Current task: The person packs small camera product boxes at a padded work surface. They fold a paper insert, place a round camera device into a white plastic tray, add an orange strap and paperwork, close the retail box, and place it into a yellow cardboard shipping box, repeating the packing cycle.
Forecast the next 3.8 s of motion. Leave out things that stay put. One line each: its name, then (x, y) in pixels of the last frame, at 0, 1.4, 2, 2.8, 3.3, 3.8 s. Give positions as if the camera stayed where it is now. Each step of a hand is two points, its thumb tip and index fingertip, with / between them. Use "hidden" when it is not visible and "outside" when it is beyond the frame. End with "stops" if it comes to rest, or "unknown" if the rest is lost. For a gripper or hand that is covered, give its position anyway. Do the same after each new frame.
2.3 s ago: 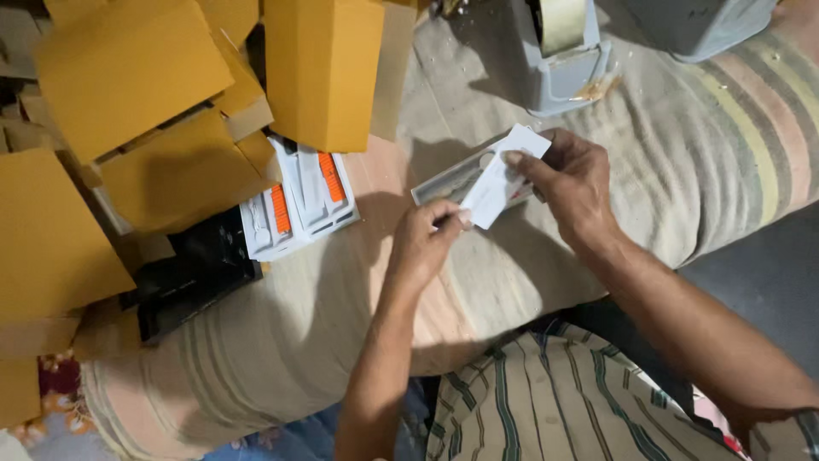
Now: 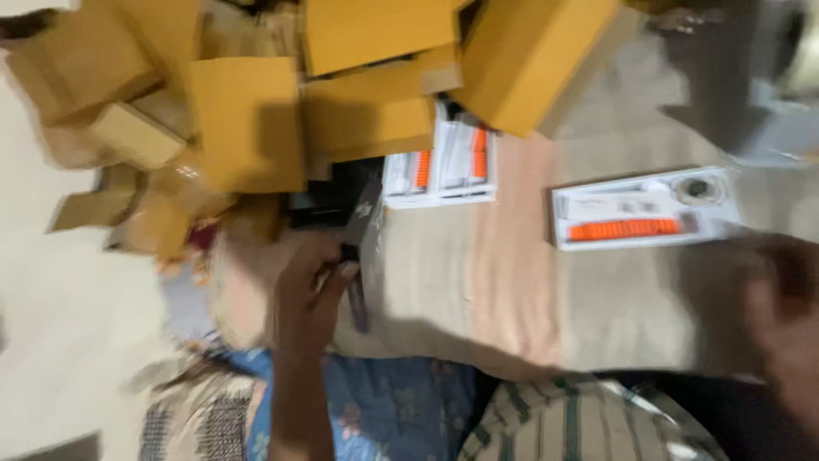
black ULTRA smartwatch box: (363, 243) (648, 224) (640, 212) (613, 209) (630, 215) (629, 209)
left hand: (354, 264)/(343, 255) (567, 199)/(555, 196) (611, 259)/(597, 194) (574, 233)/(538, 185) (559, 225)/(555, 190) (605, 263)/(605, 189)
right hand: (682, 301)/(770, 233) (689, 269)/(708, 188) (663, 217)/(691, 171) (639, 211)/(661, 169) (625, 207)/(622, 189) (611, 256)/(626, 176)

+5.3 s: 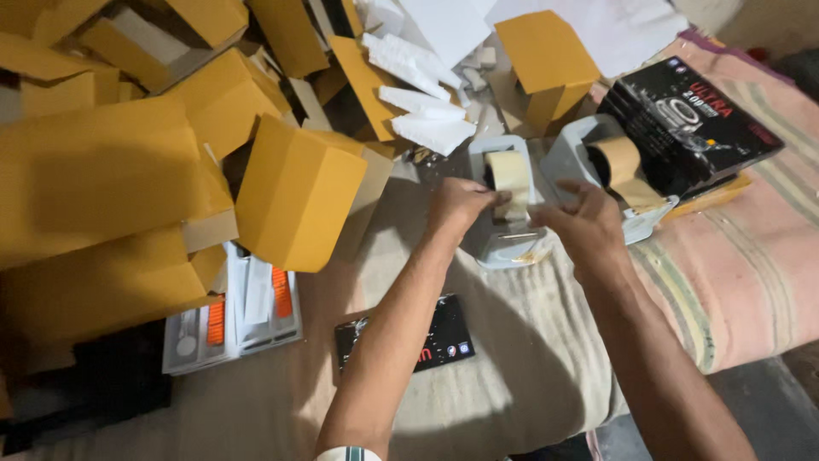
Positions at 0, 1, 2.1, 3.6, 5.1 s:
black ULTRA smartwatch box: (420, 338) (420, 338) (414, 344) (424, 345) (398, 336)
clear tape strip: hidden (516, 265) (426, 366) (418, 375) hidden
left hand: (504, 187)/(489, 194) (514, 252)/(508, 258) (420, 359)/(416, 340) (408, 364)/(388, 307) (387, 334)/(371, 323)
right hand: (536, 215)/(555, 189) (514, 273)/(534, 259) (430, 374)/(453, 375) (437, 381)/(453, 370) (412, 339)/(417, 316)

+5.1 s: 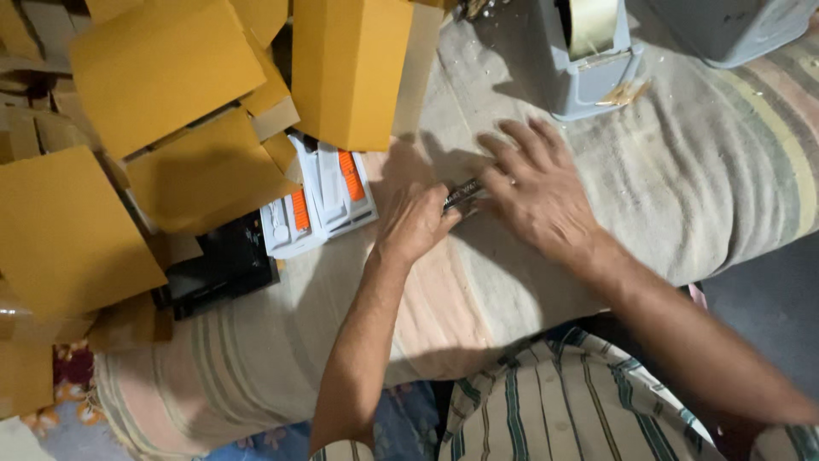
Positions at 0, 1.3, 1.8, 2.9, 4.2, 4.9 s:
black ULTRA smartwatch box: (471, 191) (498, 224) (476, 237) (495, 223) (514, 225) (521, 170)
left hand: (461, 210)/(443, 202) (471, 282)/(401, 235) (480, 284)/(407, 234) (473, 261)/(456, 221) (443, 247)/(445, 229) (535, 180)/(497, 139)
right hand: (486, 201)/(490, 173) (424, 289)/(434, 218) (505, 215)/(532, 156) (515, 236)/(518, 192) (522, 217)/(529, 172) (512, 165)/(508, 122)

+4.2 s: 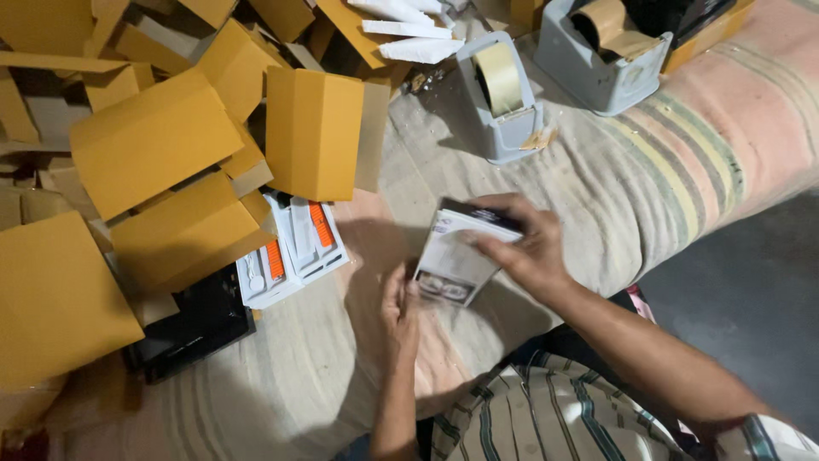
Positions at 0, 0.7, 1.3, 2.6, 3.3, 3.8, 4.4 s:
black ULTRA smartwatch box: (461, 254) (463, 209) (450, 219) stops
clear tape strip: hidden hidden hidden (548, 148) (521, 152) (525, 156) (529, 163)
left hand: (407, 284)/(409, 268) (478, 218)/(443, 187) (453, 185)/(445, 180) (492, 154)/(485, 137) (497, 173)/(503, 159) (493, 162)/(507, 152) (518, 152)/(509, 156)
right hand: (468, 247)/(469, 210) (459, 208)/(452, 173) (543, 108)/(562, 83) (532, 150)/(550, 144) (533, 141)/(554, 130) (539, 153)/(557, 139) (532, 168)/(549, 161)

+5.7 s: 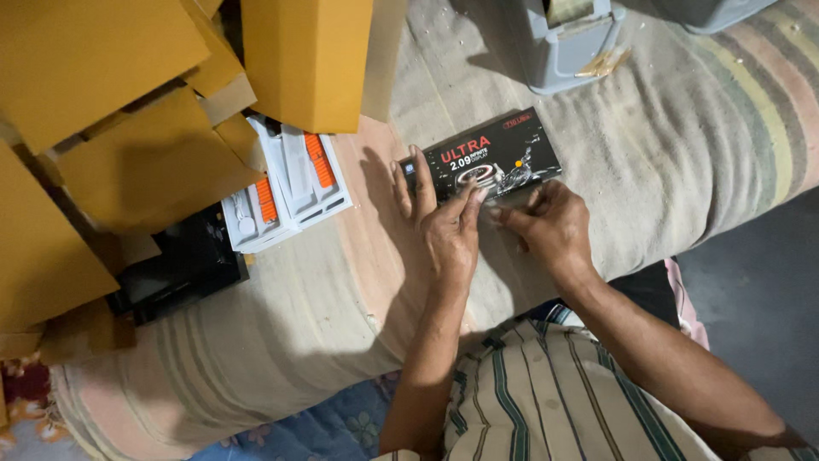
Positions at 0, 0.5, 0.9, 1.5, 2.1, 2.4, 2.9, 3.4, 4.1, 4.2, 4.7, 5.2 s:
black ULTRA smartwatch box: (486, 159) (486, 160) (491, 159) (489, 162) (501, 202) (497, 198) (506, 206) (497, 215) (503, 218) (509, 218) (509, 225) (484, 186)
left hand: (480, 193)/(475, 180) (487, 191)/(420, 148) (502, 176)/(419, 128) (475, 239)/(470, 164) (452, 240)/(450, 221) (471, 228)/(460, 210) (491, 223)/(465, 217) (480, 231)/(458, 228) (466, 259)/(449, 245) (462, 258)/(445, 249) (470, 253)/(459, 232) (404, 260)/(371, 207)
right hand: (499, 212)/(531, 211) (499, 213)/(533, 211) (499, 213)/(535, 212) (498, 214)/(532, 212) (506, 209)/(541, 196) (500, 203)/(538, 189) (524, 218)/(536, 192) (521, 217)/(501, 192) (474, 258)/(481, 230) (463, 261)/(465, 235) (525, 226)/(537, 203) (499, 241)/(500, 159)

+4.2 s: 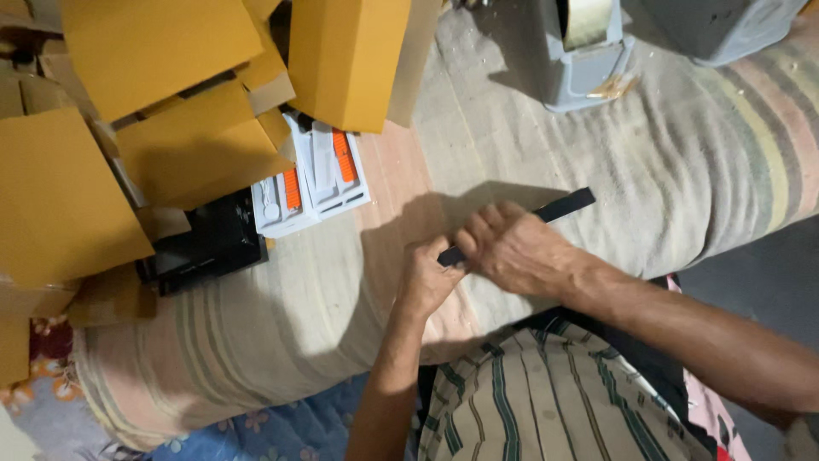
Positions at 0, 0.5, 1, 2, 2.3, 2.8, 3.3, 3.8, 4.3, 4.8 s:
black ULTRA smartwatch box: (517, 227) (517, 233) (495, 194) (491, 208) (504, 202) (495, 206) (502, 209) (507, 195) (498, 201) (489, 202)
left hand: (470, 262)/(454, 252) (478, 256)/(469, 236) (417, 252)/(390, 203) (470, 259)/(424, 189) (464, 258)/(424, 184) (467, 260)/(432, 186) (432, 217)/(431, 215) (407, 257)/(394, 217) (428, 239)/(418, 214) (543, 196)/(517, 140)
right hand: (471, 260)/(475, 236) (532, 232)/(544, 212) (507, 245)/(512, 168) (485, 244)/(489, 158) (462, 277)/(436, 192) (527, 243)/(523, 155) (517, 192)/(522, 157) (411, 239)/(427, 177) (469, 269)/(481, 201) (565, 230)/(565, 192)

